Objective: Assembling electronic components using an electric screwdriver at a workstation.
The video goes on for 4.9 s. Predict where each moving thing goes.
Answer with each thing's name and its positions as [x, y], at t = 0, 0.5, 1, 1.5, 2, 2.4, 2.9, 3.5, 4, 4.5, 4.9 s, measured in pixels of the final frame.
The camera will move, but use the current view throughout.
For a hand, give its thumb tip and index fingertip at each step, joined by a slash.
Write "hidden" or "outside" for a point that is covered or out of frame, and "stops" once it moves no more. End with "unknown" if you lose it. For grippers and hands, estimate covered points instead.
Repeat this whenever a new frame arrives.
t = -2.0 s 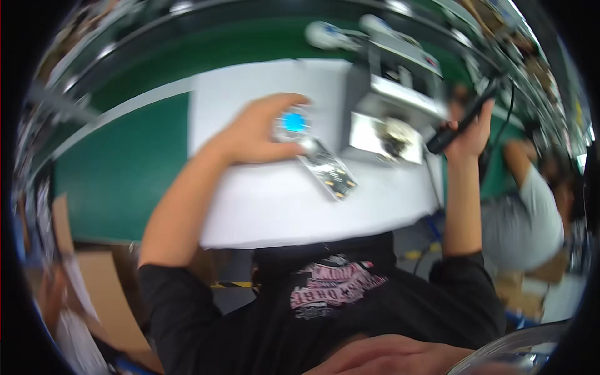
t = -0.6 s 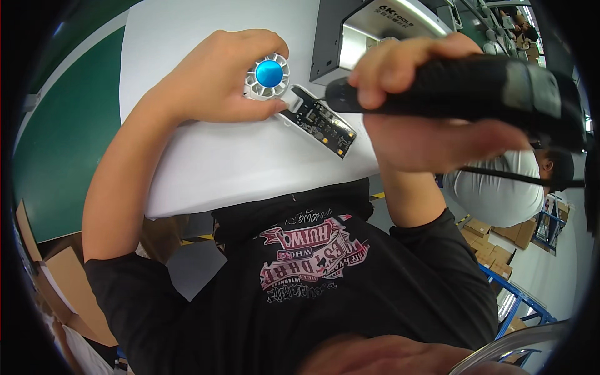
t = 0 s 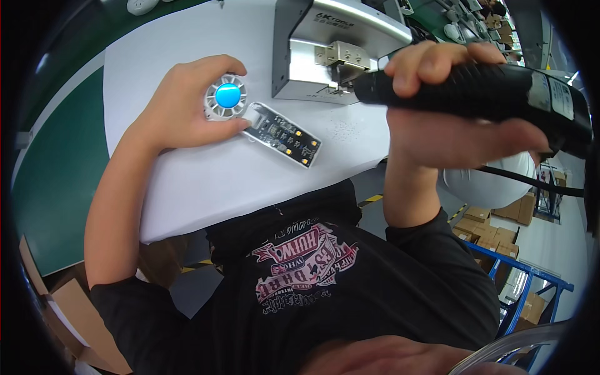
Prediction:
black electric screwdriver: [473, 96] [378, 98] [381, 60] [485, 97] [433, 101] [432, 95] [449, 117] [413, 139] [430, 128] [400, 55] [386, 61]
white handheld fan with exposed circuit board: [262, 122] [260, 121] [264, 122] [258, 115] [250, 110] [248, 113] [251, 113] [253, 111] [191, 75] [101, 26] [101, 26]
left hand: [238, 120]/[237, 77] [242, 119]/[240, 80] [244, 121]/[242, 84] [231, 114]/[231, 73] [223, 109]/[223, 69] [224, 110]/[224, 72] [223, 107]/[222, 70] [227, 106]/[226, 72] [164, 69]/[163, 35] outside outside
right hand: [530, 183]/[488, 34] [499, 198]/[345, 2] [474, 137]/[322, 20] [520, 170]/[493, 42] [492, 162]/[423, 45] [505, 173]/[435, 46] [521, 182]/[450, 38] [481, 191]/[372, 79] [459, 112]/[426, 100] [420, 31]/[390, 40] [398, 32]/[373, 44]

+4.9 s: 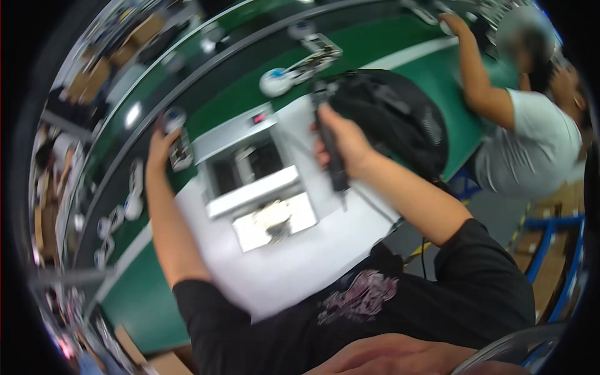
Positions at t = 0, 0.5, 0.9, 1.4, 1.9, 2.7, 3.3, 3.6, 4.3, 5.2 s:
black electric screwdriver: [330, 141] [393, 169] [346, 172] [299, 227] [313, 227] [296, 254] [357, 208] [340, 218] [340, 224] [330, 256]
white handheld fan with exposed circuit board: [177, 139] [194, 281] [269, 261] [276, 242] [268, 254] [269, 260] [265, 268] [260, 266] stops
left hand: [175, 131]/[161, 115] [178, 206]/[159, 188] [269, 231]/[246, 203] [274, 228]/[254, 201] [271, 232]/[251, 207] [277, 231]/[255, 206] [273, 233]/[253, 210] [269, 230]/[249, 207] [266, 228]/[246, 206] [263, 226]/[244, 205]
right hand: [322, 106]/[312, 130] [434, 127]/[359, 133] [440, 178]/[338, 157] [379, 260]/[259, 198] [407, 263]/[272, 213] [385, 285]/[251, 236] [447, 245]/[312, 165] [429, 257]/[310, 194] [414, 239]/[304, 206] [399, 274]/[292, 237]

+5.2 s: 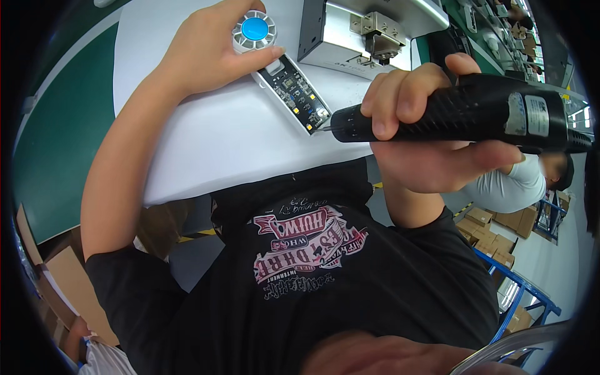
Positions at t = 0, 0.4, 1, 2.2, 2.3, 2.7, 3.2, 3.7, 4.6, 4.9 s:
black electric screwdriver: [455, 112] [452, 63] [438, 100] [488, 49] [479, 57] [456, 44] [507, 75] [467, 65] [483, 66] [441, 46]
white handheld fan with exposed circuit board: hidden hidden outside [297, 70] [311, 74] [321, 67] [317, 72] [322, 68] [317, 69] [316, 71]
left hand: [271, 53]/[260, 15] [265, 44]/[250, 7] unknown
right hand: [518, 182]/[460, 45] [503, 61]/[452, 14] [467, 86]/[436, 70] [534, 118]/[520, 41] [538, 122]/[492, 15] [521, 107]/outside [552, 139]/[523, 32] [529, 137]/[483, 13] [562, 141]/[513, 17] [532, 128]/outside

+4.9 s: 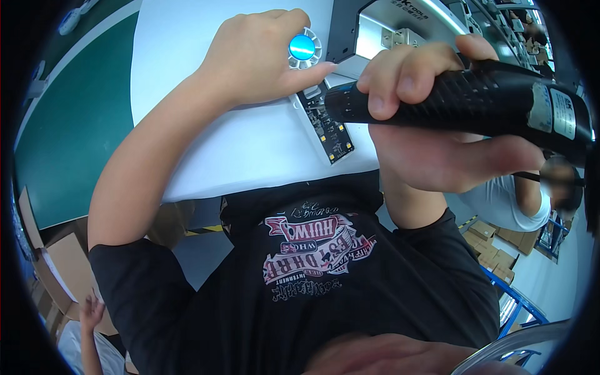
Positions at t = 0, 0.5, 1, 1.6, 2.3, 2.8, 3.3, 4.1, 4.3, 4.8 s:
black electric screwdriver: [459, 103] [442, 111] [539, 131] [489, 140] [502, 152] [532, 166] [546, 91] [512, 147] [493, 145] [471, 163]
white handheld fan with exposed circuit board: [317, 98] [315, 98] [315, 95] [308, 86] [307, 84] [308, 80] [308, 80] [309, 78] [309, 80] [311, 83]
white handheld fan with exposed circuit board: hidden hidden hidden hidden outside outside outside [139, 48] stops
left hand: [319, 69]/[303, 30] [316, 67]/[299, 30] [317, 65]/[293, 32] [311, 53]/[284, 20] [311, 51]/[286, 17] outside [119, 9]/[100, 26] [314, 35]/[295, 20] [310, 38]/[292, 23] [315, 34]/[294, 26]
right hand: [540, 207]/[473, 12] [539, 228]/[475, 9] [563, 213]/[570, 91] [530, 203]/[494, 86] [544, 226]/[536, 106] [551, 241]/[562, 161] unknown

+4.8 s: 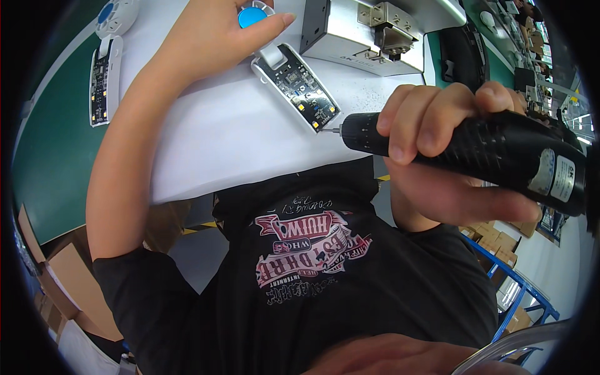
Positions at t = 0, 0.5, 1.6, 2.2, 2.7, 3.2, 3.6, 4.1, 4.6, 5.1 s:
black electric screwdriver: [469, 145] [468, 145] [511, 123] [538, 125] [500, 132] [484, 105] [439, 112] [440, 105] [465, 93] [484, 40]
white handheld fan with exposed circuit board: [283, 70] [284, 70] [284, 64] [287, 62] [283, 70] [287, 64] [242, 25] hidden hidden hidden
white handheld fan with exposed circuit board: [108, 61] [108, 61] [108, 61] [108, 61] [108, 61] [108, 61] [108, 61] [108, 61] [280, 58] [321, 52]
left hand: [285, 18]/[263, 13] [283, 21]/[261, 14] [282, 20]/[259, 11] [278, 22]/[256, 13] [284, 20]/[259, 12] [281, 24]/[258, 10] [229, 8]/outside unknown
right hand: [528, 237]/[502, 66] [516, 234]/[463, 62] [556, 202]/[548, 77] unknown

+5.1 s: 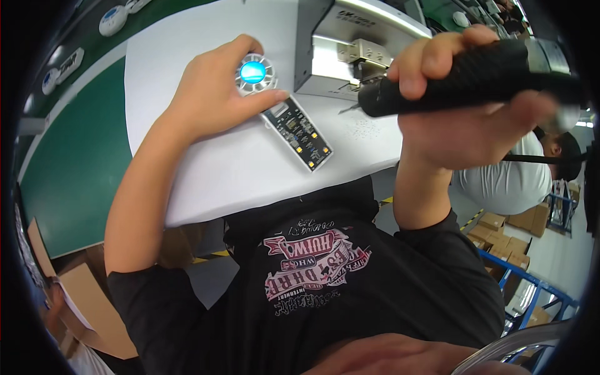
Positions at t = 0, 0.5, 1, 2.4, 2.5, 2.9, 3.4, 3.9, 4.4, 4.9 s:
black electric screwdriver: [469, 80] [440, 111] [503, 117] [492, 120] [473, 146] [449, 157] [520, 140] [452, 170] [420, 180] [461, 106]
white handheld fan with exposed circuit board: [281, 112] [285, 117] [281, 121] [270, 117] [270, 115] [268, 116] [267, 114] [261, 100] [258, 106] [244, 103]
left hand: [280, 94]/[257, 56] [287, 90]/[265, 56] [276, 97]/[257, 64] [265, 89]/[242, 59] [264, 87]/[242, 57] [265, 86]/[243, 57] [262, 85]/[241, 56] [256, 72]/[234, 46] [252, 72]/[231, 54] [241, 76]/[225, 41]
right hand: [546, 155]/[480, 16] [512, 185]/[451, 39] [576, 207]/[553, 66] [539, 197]/[504, 50] [528, 208]/[482, 71] [508, 216]/[452, 93] [541, 220]/[556, 99] [515, 236]/[482, 105] [486, 255]/[442, 130] [505, 94]/[479, 68]

